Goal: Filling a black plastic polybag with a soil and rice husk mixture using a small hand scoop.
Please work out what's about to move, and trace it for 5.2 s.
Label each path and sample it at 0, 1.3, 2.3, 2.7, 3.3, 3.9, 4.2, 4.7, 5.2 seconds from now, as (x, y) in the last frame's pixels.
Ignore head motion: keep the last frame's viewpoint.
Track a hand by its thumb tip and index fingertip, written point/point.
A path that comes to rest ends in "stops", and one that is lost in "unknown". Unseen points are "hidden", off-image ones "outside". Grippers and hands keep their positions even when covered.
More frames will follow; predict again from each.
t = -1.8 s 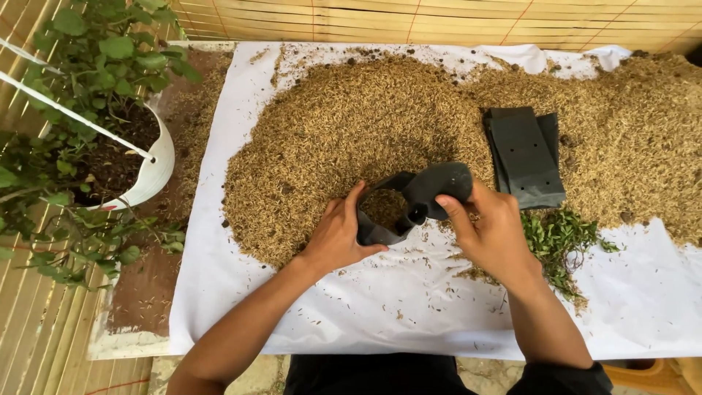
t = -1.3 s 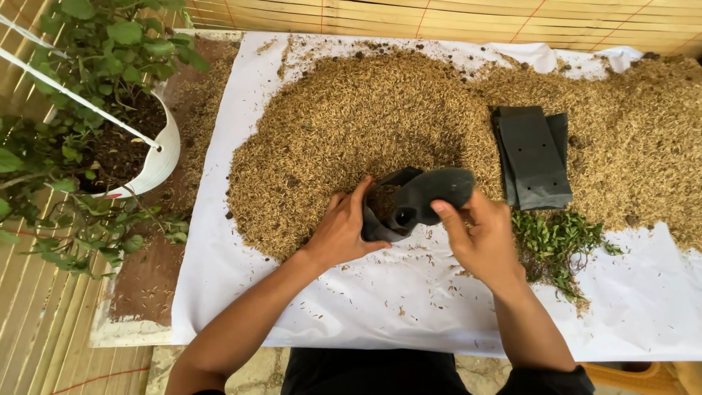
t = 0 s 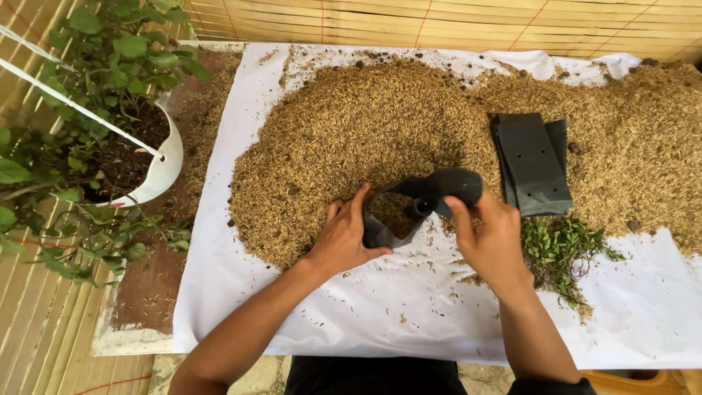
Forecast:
black hand scoop: (441, 193) (438, 187) (417, 181) (443, 187) (426, 205) (428, 188) (437, 206) (446, 209) (440, 197)
left hand: (392, 255)/(368, 183) (398, 257)/(382, 190) (375, 223)/(374, 211) (372, 224)/(374, 221) (368, 228)/(371, 226) (378, 236)/(376, 222) (384, 235)/(383, 232) (384, 239)/(383, 234) (392, 257)/(368, 189)
right hand: (448, 196)/(452, 200) (443, 191)/(444, 193) (427, 183)/(428, 183) (453, 185)/(455, 191) (438, 207)/(437, 206) (441, 185)/(437, 188) (453, 205)/(445, 199) (462, 212)/(460, 210) (445, 196)/(445, 200)

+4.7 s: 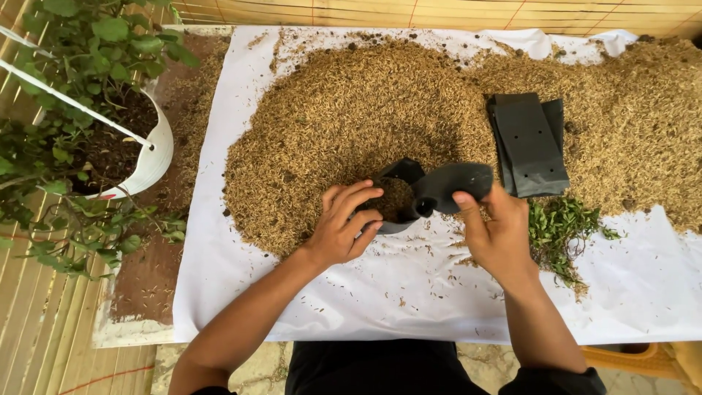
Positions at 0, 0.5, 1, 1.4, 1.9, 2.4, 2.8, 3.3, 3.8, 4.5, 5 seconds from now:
black hand scoop: (443, 191) (436, 178) (424, 189) (429, 166) (407, 169) (413, 162) (426, 169) (497, 142) (463, 204) (443, 152) (453, 168)
open black polybag with soil mix: (391, 199) (390, 201) (386, 200) (389, 201) (388, 203) (389, 201) (388, 201) (392, 198) (415, 235) (391, 197) (388, 198)
left hand: (381, 222)/(379, 218) (389, 241)/(364, 173) (390, 245)/(364, 166) (389, 246)/(364, 167) (391, 244)/(364, 167) (389, 244)/(360, 169) (387, 243)/(361, 169) (386, 243)/(361, 170) (399, 278)/(396, 196) (385, 238)/(358, 172) (388, 243)/(356, 168)
right hand: (459, 194)/(457, 191) (442, 178)/(442, 182) (438, 193)/(434, 194) (438, 166)/(438, 166) (415, 169)/(410, 165) (422, 165)/(418, 162) (425, 172)/(420, 163) (452, 167)/(462, 142) (489, 227)/(475, 214) (472, 167)/(462, 150) (500, 184)/(483, 167)

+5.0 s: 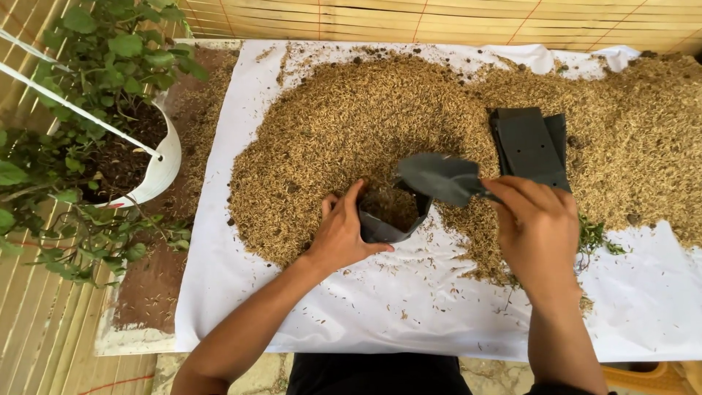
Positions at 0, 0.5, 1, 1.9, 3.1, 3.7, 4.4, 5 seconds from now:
black hand scoop: (456, 183) (435, 199) (426, 180) (452, 193) (443, 164) (447, 168) (464, 191) (445, 194)
left hand: (391, 256)/(360, 181) (395, 234)/(375, 192) (386, 235)/(383, 227) (391, 253)/(361, 178) stops
right hand: (503, 199)/(486, 182) (456, 227)/(451, 209) (452, 195)/(444, 178) (489, 219)/(476, 206) (466, 182)/(463, 167) (475, 180)/(474, 173) (412, 206)/(416, 172) (409, 210)/(410, 178)

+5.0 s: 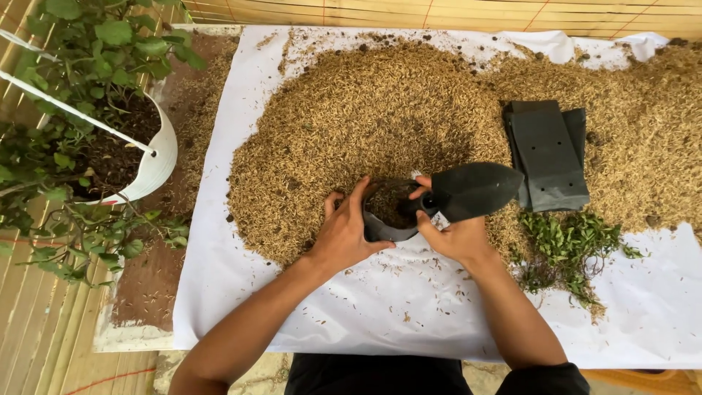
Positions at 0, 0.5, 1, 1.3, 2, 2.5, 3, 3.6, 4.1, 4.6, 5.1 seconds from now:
black hand scoop: (454, 195) (449, 203) (463, 194) (457, 187) (446, 198) (459, 186) (459, 193) (468, 182) (459, 191) (436, 203) (465, 186)
left hand: (393, 250)/(367, 179) (393, 247)/(369, 180) (398, 244)/(378, 181) (394, 239)/(391, 219) (400, 255)/(381, 194) (371, 217)/(379, 214) (374, 217)/(379, 213) (382, 224)/(374, 196) (396, 247)/(369, 182) stops
right hand: (415, 211)/(416, 177) (409, 208)/(412, 182) (420, 199)/(427, 173) (414, 207)/(413, 183) (407, 199)/(407, 178) (418, 202)/(417, 182) (413, 211)/(409, 187) (430, 192)/(427, 173) (420, 207)/(416, 186) (395, 211)/(395, 188) (421, 191)/(423, 169)

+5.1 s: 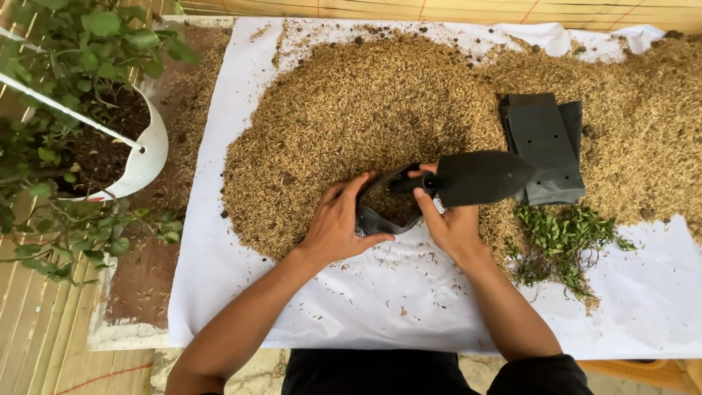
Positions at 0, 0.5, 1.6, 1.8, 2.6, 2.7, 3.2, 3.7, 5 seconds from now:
black hand scoop: (461, 181) (452, 193) (458, 180) (456, 181) (436, 202) (434, 199) (458, 179) (454, 183) (475, 184)
left hand: (390, 239)/(366, 176) (392, 240)/(371, 176) (387, 226)/(380, 200) (396, 231)/(370, 177) (387, 242)/(372, 177) (388, 242)/(372, 177) (387, 243)/(371, 175) (385, 227)/(389, 219) (387, 233)/(386, 207)
right hand: (417, 187)/(419, 164) (406, 196)/(409, 173) (419, 193)/(419, 172) (416, 192)/(414, 175) (393, 204)/(394, 178) (390, 202)/(392, 179) (418, 186)/(421, 167) (411, 197)/(411, 175) (429, 185)/(433, 166)

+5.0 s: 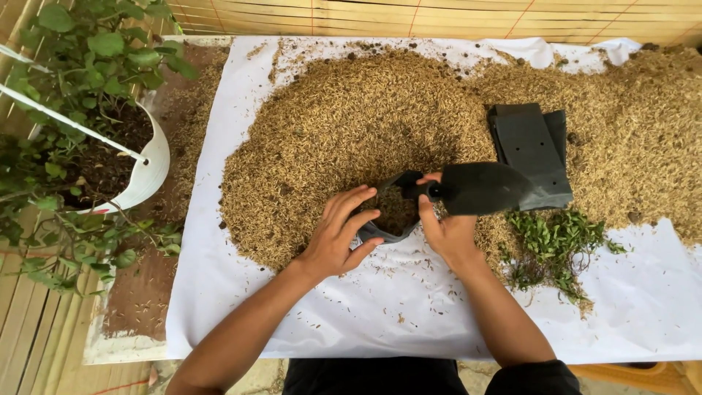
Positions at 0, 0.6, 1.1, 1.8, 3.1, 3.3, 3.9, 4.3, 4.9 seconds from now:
black hand scoop: (465, 189) (449, 187) (432, 200) (442, 183) (432, 194) (450, 185) (455, 185) (433, 195) (454, 188)
left hand: (382, 238)/(381, 212) (382, 236)/(371, 192) (393, 243)/(369, 183) (377, 224)/(382, 220) (376, 234)/(362, 181) (390, 245)/(362, 181) (390, 245)/(365, 185) (371, 221)/(375, 219) (379, 227)/(370, 196)
right hand: (422, 191)/(424, 173) (407, 195)/(409, 176) (390, 206)/(389, 187) (403, 206)/(399, 187) (397, 200)/(397, 176) (409, 192)/(410, 174) (415, 198)/(414, 181) (396, 216)/(391, 197) (414, 194)/(416, 173)

